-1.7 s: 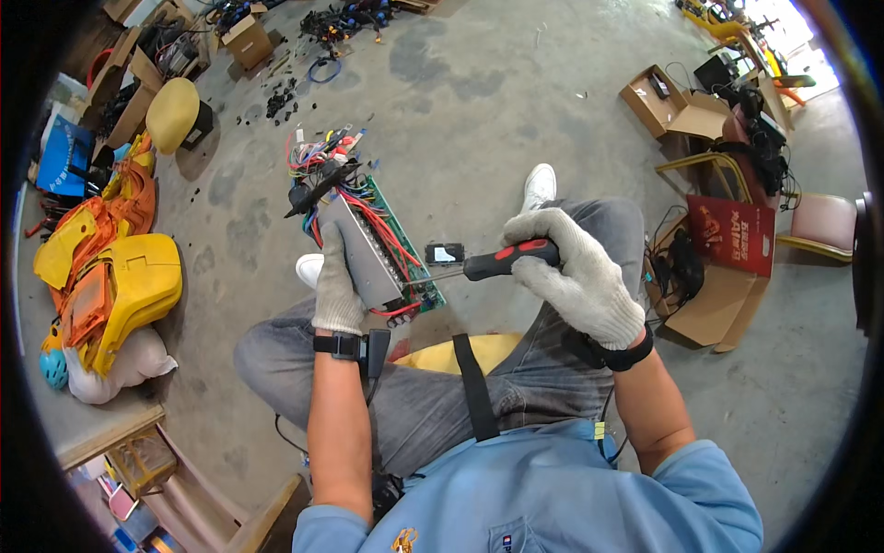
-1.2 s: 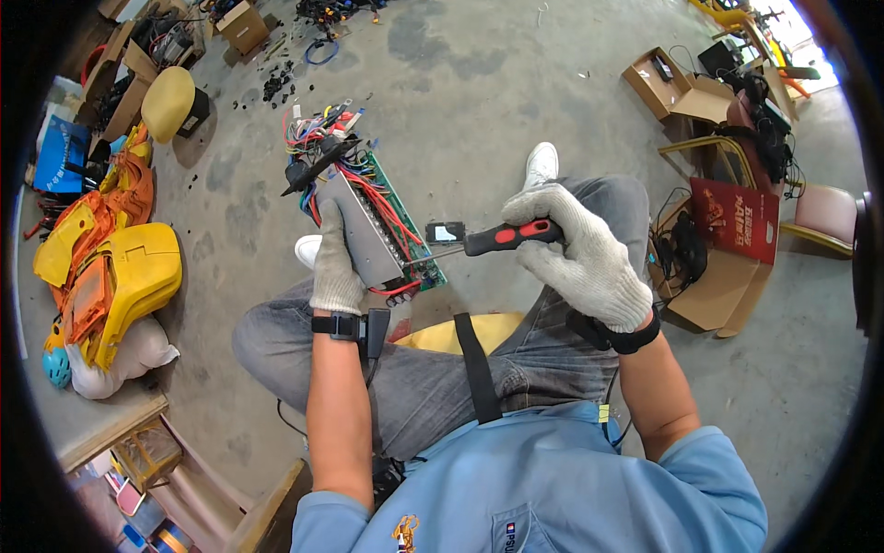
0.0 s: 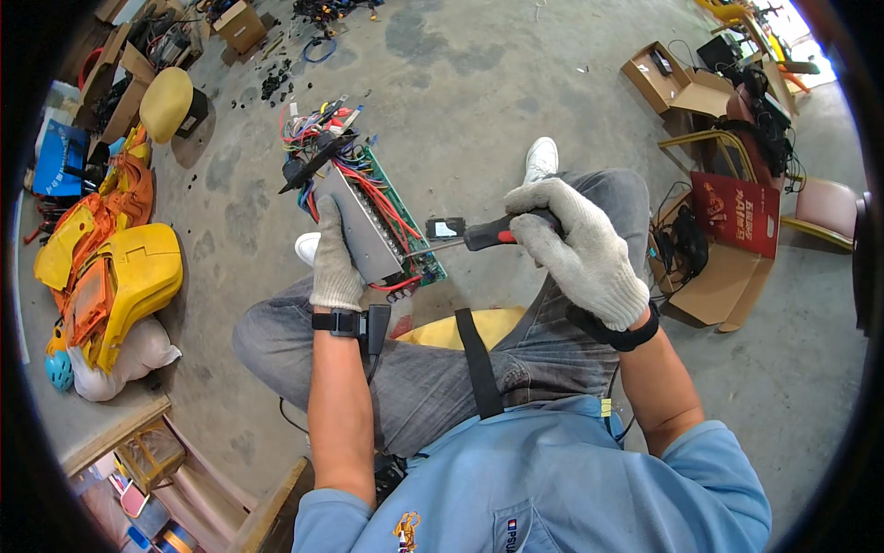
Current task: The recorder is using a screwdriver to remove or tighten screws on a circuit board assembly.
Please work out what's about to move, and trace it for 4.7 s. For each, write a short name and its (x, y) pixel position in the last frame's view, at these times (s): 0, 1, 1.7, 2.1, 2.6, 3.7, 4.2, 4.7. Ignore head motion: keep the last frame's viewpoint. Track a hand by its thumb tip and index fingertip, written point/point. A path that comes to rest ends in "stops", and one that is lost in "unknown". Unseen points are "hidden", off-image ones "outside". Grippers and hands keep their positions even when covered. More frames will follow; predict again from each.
right hand: (523, 226)/(517, 207) (516, 241)/(512, 199) (516, 231)/(509, 209) (523, 227)/(518, 208) (524, 226)/(521, 207) (511, 230)/(505, 200) (518, 218)/(505, 186) (507, 237)/(493, 204)

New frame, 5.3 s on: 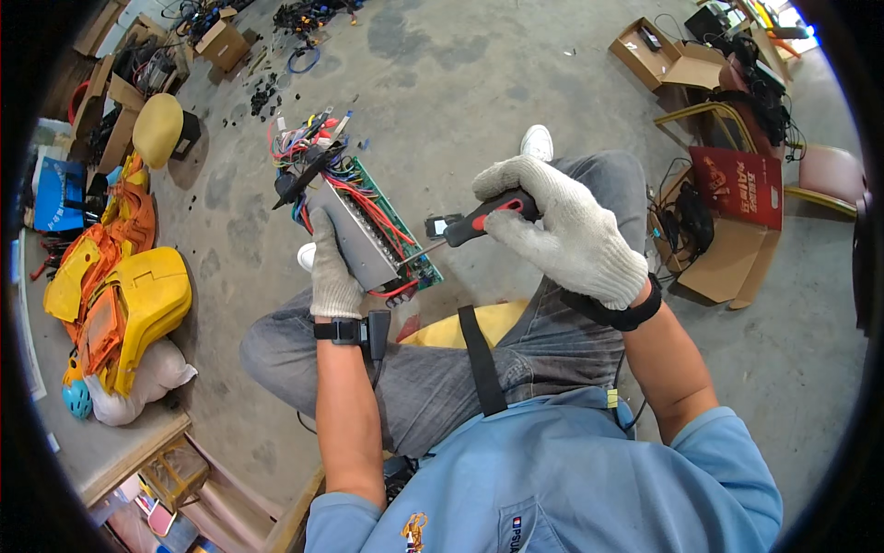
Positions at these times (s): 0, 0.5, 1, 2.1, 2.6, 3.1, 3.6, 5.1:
black and red screwdriver: (474, 224) (487, 214) (526, 159) (533, 192) (533, 166) (514, 210) (495, 231) (467, 233)
left hand: (312, 213)/(350, 203) (311, 213)/(352, 203) (314, 206)/(346, 196) (307, 232)/(353, 220) (319, 215)/(351, 203) (307, 214)/(349, 200) (312, 213)/(347, 207) (316, 209)/(352, 200)
right hand: (502, 222)/(491, 189) (522, 207)/(509, 176) (542, 138)/(541, 137) (533, 186)/(540, 179) (536, 157)/(542, 156) (544, 208)/(535, 180) (519, 233)/(514, 200) (492, 246)/(479, 215)

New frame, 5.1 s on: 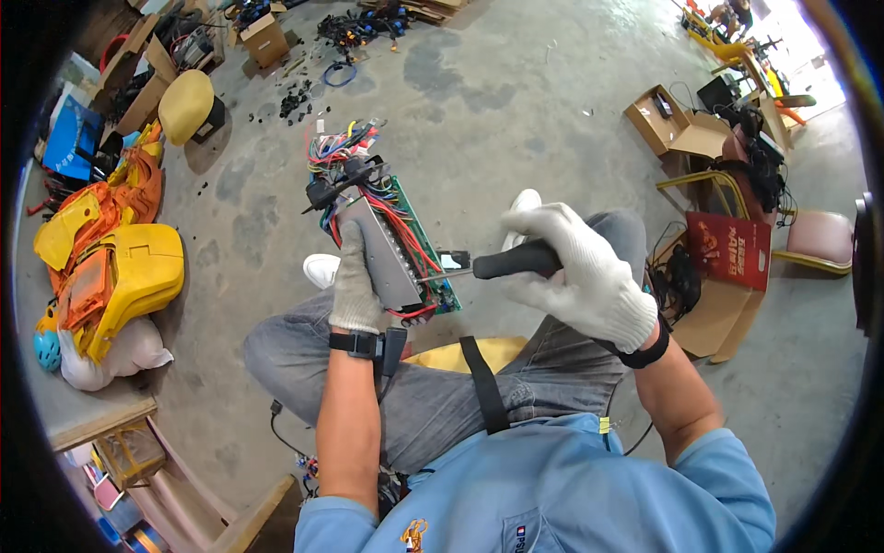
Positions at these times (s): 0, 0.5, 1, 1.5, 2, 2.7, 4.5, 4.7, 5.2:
right hand: (520, 277)/(513, 248) (531, 254)/(522, 234) (535, 257)/(531, 225) (529, 251)/(525, 231) (528, 261)/(525, 229) (535, 249)/(530, 223) stops

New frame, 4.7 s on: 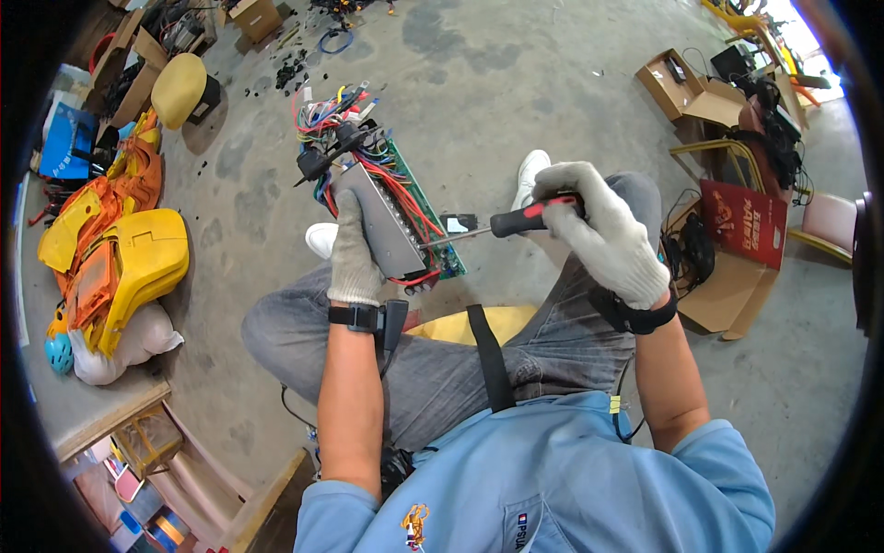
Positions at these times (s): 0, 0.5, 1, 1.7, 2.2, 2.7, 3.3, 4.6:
right hand: (551, 215)/(548, 186) (546, 220)/(543, 191) (548, 215)/(545, 190) (551, 214)/(544, 188) (551, 218)/(542, 196) (548, 215)/(540, 194) (544, 217)/(537, 195) (546, 228)/(543, 208)

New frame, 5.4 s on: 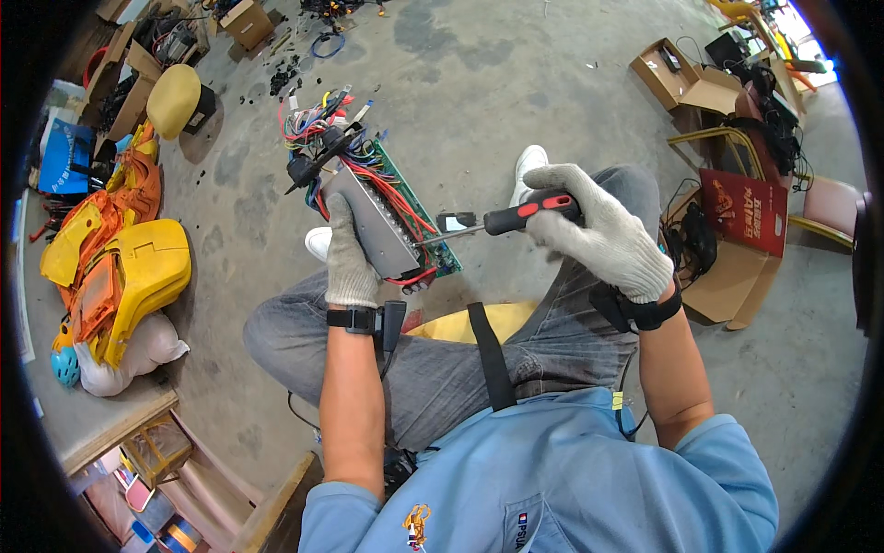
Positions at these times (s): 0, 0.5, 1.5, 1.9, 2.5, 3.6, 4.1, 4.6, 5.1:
right hand: (544, 218)/(538, 205) (551, 224)/(536, 196) (550, 215)/(538, 194) (548, 215)/(539, 193) (550, 216)/(538, 195) (545, 211)/(538, 182) (548, 211)/(538, 186) (550, 219)/(539, 199) (548, 226)/(538, 206)

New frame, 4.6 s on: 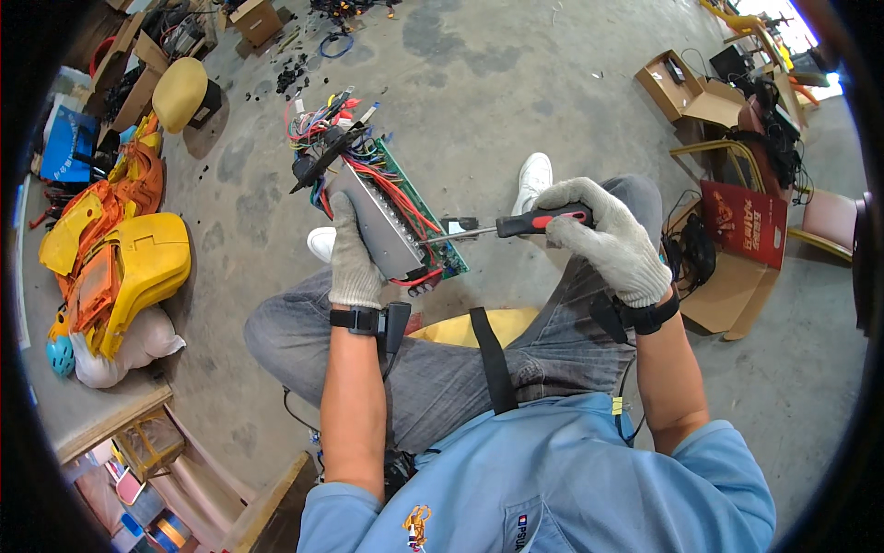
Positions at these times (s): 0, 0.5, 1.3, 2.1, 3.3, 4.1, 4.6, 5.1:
black and red screwdriver: (522, 224) (521, 230) (519, 230) (554, 178) (539, 203) (534, 154) (542, 202) (520, 224)
left hand: (334, 195)/(367, 191) (337, 194)/(370, 191) (338, 193)/(369, 192) (338, 193)/(371, 190) (331, 214)/(370, 206) (333, 205)/(369, 196) (332, 210)/(356, 186) (319, 203)/(355, 188)
right hand: (554, 225)/(544, 205) (552, 232)/(542, 212) (550, 236)/(546, 209) (589, 177)/(582, 164) (539, 196)/(547, 193) (546, 149)/(543, 147) (570, 205)/(565, 184) (546, 233)/(542, 203)

